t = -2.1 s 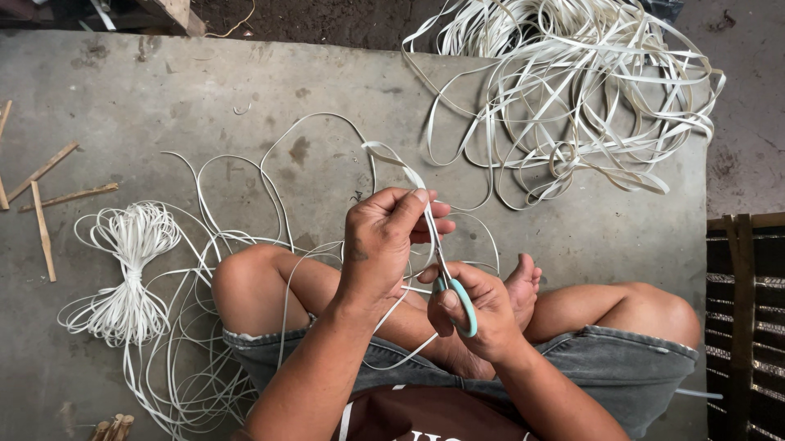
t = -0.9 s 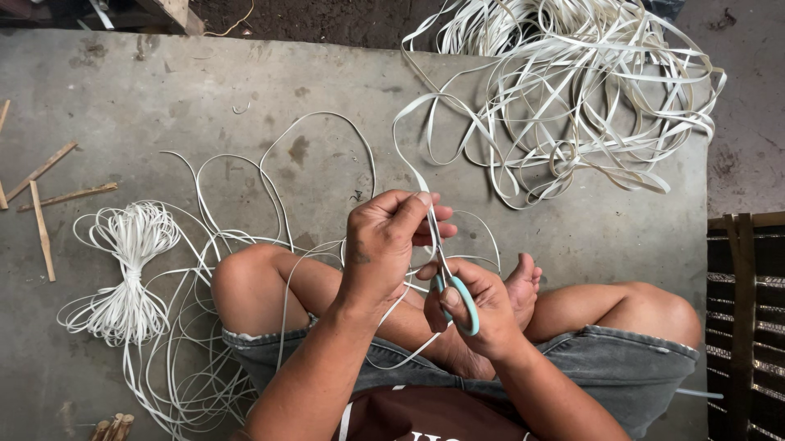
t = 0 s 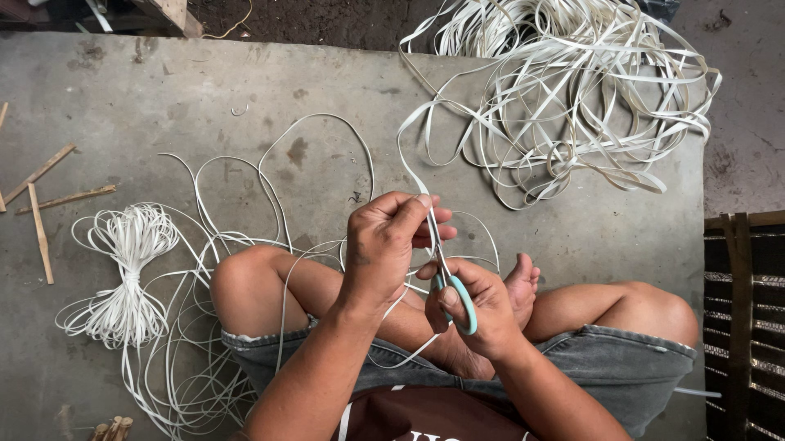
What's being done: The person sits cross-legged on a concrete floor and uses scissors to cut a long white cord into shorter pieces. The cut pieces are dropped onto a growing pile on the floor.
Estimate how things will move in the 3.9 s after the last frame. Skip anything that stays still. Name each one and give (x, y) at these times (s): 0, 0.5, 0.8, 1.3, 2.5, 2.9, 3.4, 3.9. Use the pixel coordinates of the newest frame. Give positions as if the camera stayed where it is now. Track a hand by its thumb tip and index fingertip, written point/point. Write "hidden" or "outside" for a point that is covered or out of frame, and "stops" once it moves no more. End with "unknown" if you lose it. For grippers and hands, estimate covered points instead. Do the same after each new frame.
left hand: (422, 197)/(439, 204) (415, 191)/(430, 197) (417, 191)/(430, 198) (409, 187)/(425, 192) (412, 187)/(427, 194) (418, 195)/(432, 202) stops

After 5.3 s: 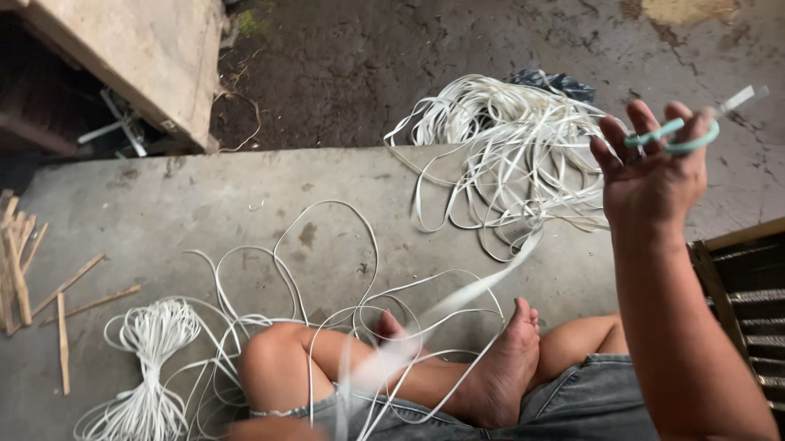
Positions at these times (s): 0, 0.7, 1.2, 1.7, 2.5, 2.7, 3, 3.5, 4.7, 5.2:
scissors with light blue handles: (689, 127) (443, 291) (460, 296) (439, 346) (438, 341) (438, 340) (438, 340) (437, 347) stops
long flat white cord: (423, 325) (389, 282) (369, 254) (373, 247) (385, 252) (391, 262) (394, 268) (391, 272) (392, 269) (391, 264)
left hand: (239, 316)/(242, 318) (397, 287)/(399, 302) (375, 261)/(380, 258) (379, 256)/(375, 252) (390, 259)/(390, 256) (392, 268)/(399, 266) (400, 273)/(404, 274) (395, 277)/(400, 276) (393, 270)/(404, 276) (388, 264)/(402, 271)
right hand: (706, 122)/(667, 115) (432, 310)/(429, 281) (452, 315)/(451, 279) (446, 370)/(424, 352) (435, 357)/(419, 337) (452, 355)/(421, 345) (455, 358)/(422, 347) (437, 366)/(420, 344) (431, 361)/(413, 339) (431, 359)/(413, 341)

